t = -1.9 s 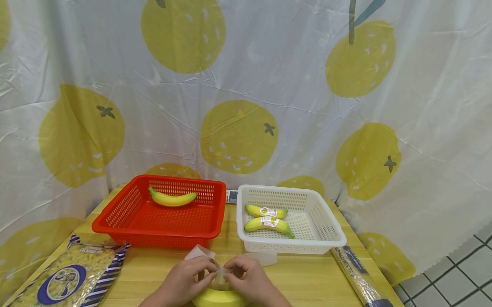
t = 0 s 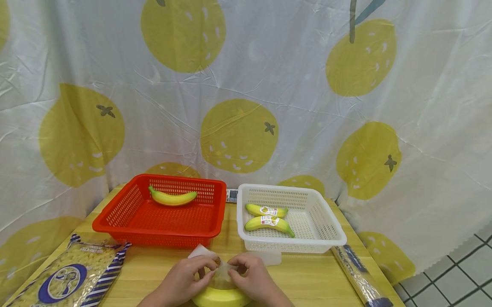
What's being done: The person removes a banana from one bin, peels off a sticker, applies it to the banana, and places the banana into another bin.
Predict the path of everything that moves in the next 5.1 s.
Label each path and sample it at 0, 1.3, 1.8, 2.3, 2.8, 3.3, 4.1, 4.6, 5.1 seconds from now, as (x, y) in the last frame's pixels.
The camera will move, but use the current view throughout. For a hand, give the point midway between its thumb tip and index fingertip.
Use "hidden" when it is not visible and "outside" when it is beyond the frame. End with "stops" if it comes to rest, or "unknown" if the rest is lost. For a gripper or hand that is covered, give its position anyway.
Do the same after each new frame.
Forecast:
right hand: (221, 271) (226, 267) (228, 266) (231, 263) (229, 261) (219, 269) (225, 269) (225, 270) (223, 266)

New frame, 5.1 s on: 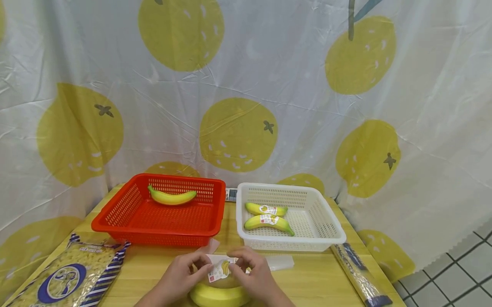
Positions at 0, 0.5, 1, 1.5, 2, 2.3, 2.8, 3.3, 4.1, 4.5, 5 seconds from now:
yellow banana: (220, 297) (220, 297) (220, 297) (220, 290) (220, 288) (220, 288) (220, 289) (221, 288) (229, 298) (247, 303) (269, 291)
banana label sticker: (220, 270) (218, 291) (219, 298) (221, 289) (222, 285) (221, 285) (220, 285) (221, 284) (235, 299) (254, 303) (278, 293)
left hand: (206, 270) (207, 285) (208, 292) (210, 292) (212, 292) (212, 292) (210, 292) (214, 290) (209, 267) (238, 240) (241, 236)
right hand: (223, 265) (221, 286) (221, 292) (217, 289) (216, 289) (217, 290) (217, 291) (217, 289) (237, 299) (258, 306) (281, 291)

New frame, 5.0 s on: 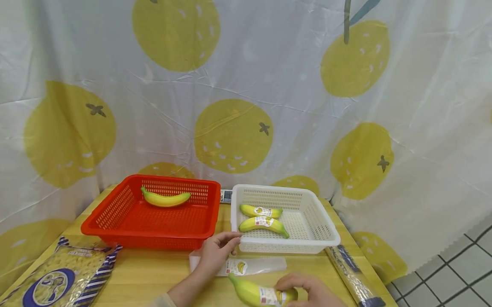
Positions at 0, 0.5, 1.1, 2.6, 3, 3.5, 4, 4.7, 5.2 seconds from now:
yellow banana: (264, 295) (266, 226) (259, 233) (267, 231) stops
yellow banana: (165, 200) (165, 200) (165, 200) (165, 200) (165, 200) (174, 198) (171, 201) (169, 206) (169, 212)
banana label sticker: (273, 297) (269, 225) (263, 234) hidden (265, 229) stops
left hand: (236, 238) (236, 240) (236, 240) (220, 219) (154, 183) (150, 196) (159, 188) (153, 208) (150, 213)
right hand: (275, 294) (271, 231) (267, 239) (228, 228) (200, 240) stops

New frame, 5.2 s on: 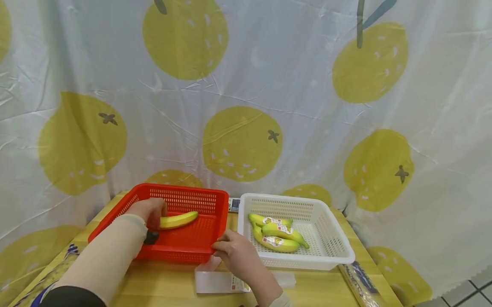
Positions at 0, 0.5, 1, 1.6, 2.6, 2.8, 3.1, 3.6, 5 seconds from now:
yellow banana: (175, 221) (181, 217) (197, 212) outside stops
translucent sticker backing strip: (227, 282) (227, 282) (227, 282) (227, 282) (227, 288) (226, 287) (226, 285) (226, 281) (215, 271)
banana label sticker: (238, 284) (238, 284) (238, 284) (240, 283) (236, 287) (237, 287) (237, 285) (237, 281) (227, 279)
left hand: (155, 221) (166, 218) (180, 225) outside (209, 282) (207, 283) (206, 282) (205, 278) (216, 286)
right hand: (206, 252) (206, 253) (230, 254) (241, 283) (236, 282) (237, 284) (239, 282) (242, 276) (232, 280)

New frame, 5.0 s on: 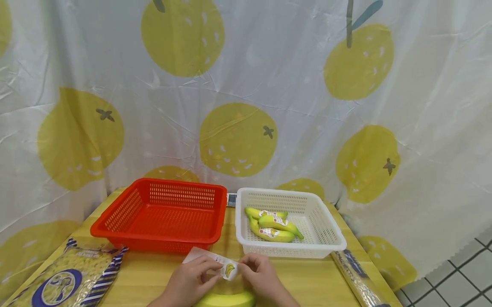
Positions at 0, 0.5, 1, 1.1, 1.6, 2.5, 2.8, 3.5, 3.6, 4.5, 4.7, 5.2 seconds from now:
left hand: (216, 274) (217, 276) (219, 279) (219, 279) (218, 277) (213, 275) (212, 274) (210, 271) (209, 271) (207, 268) stops
right hand: (231, 269) (224, 269) (220, 264) (220, 264) (220, 265) (221, 272) (222, 272) (224, 270) (224, 270) stops

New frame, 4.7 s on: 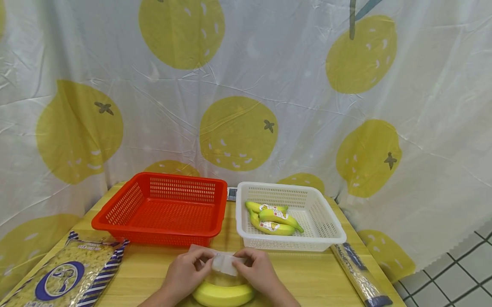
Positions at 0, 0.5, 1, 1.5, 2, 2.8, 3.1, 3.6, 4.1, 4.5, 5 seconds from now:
translucent sticker backing strip: (219, 260) (218, 260) (216, 259) (212, 257) (208, 255) (202, 251) stops
banana label sticker: (229, 265) (229, 264) (229, 263) (228, 263) (227, 262) (225, 266) (226, 267) (224, 276) (224, 290) (222, 293) (222, 294)
left hand: (208, 261) (205, 261) (203, 257) (197, 256) (193, 254) (206, 268) (207, 269) (207, 270) (211, 284) (211, 287) (212, 292)
right hand: (227, 262) (228, 262) (229, 261) (229, 262) (229, 262) (230, 259) (229, 260) (227, 271) (225, 284) (223, 289) (221, 290)

